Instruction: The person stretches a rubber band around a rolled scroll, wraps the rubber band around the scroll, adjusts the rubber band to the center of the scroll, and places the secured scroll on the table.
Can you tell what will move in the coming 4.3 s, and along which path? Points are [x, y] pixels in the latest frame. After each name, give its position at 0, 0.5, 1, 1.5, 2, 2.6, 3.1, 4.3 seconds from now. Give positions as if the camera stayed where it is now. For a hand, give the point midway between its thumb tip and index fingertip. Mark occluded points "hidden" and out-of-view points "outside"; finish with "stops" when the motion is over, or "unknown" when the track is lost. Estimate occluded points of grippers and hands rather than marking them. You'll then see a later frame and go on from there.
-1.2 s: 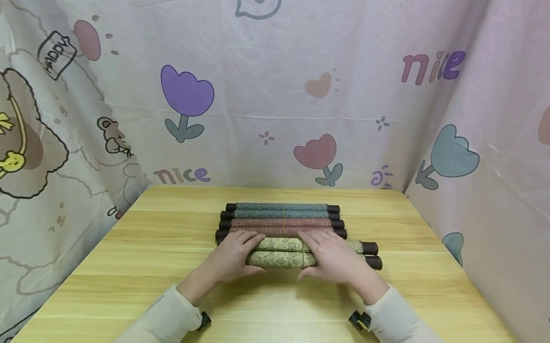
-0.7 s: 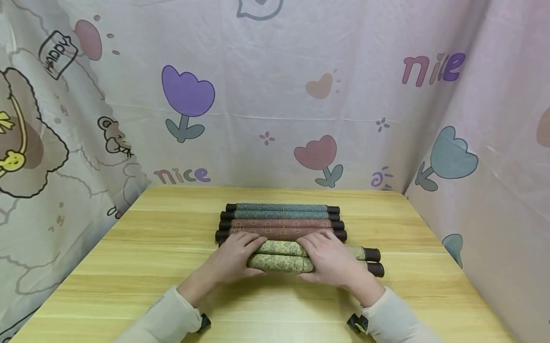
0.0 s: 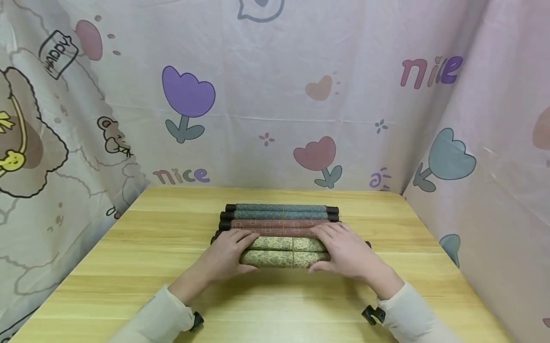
yellow-green patterned rolled scroll: [292, 252] [285, 250] [279, 253] [276, 260] [278, 263] [280, 254] stops
left hand: [253, 254] [245, 253] [238, 257] [235, 266] [236, 266] [241, 257] [244, 252] [245, 254]
right hand: [304, 250] [318, 250] [325, 258] [324, 264] [324, 265] [324, 255] [323, 252] [328, 254]

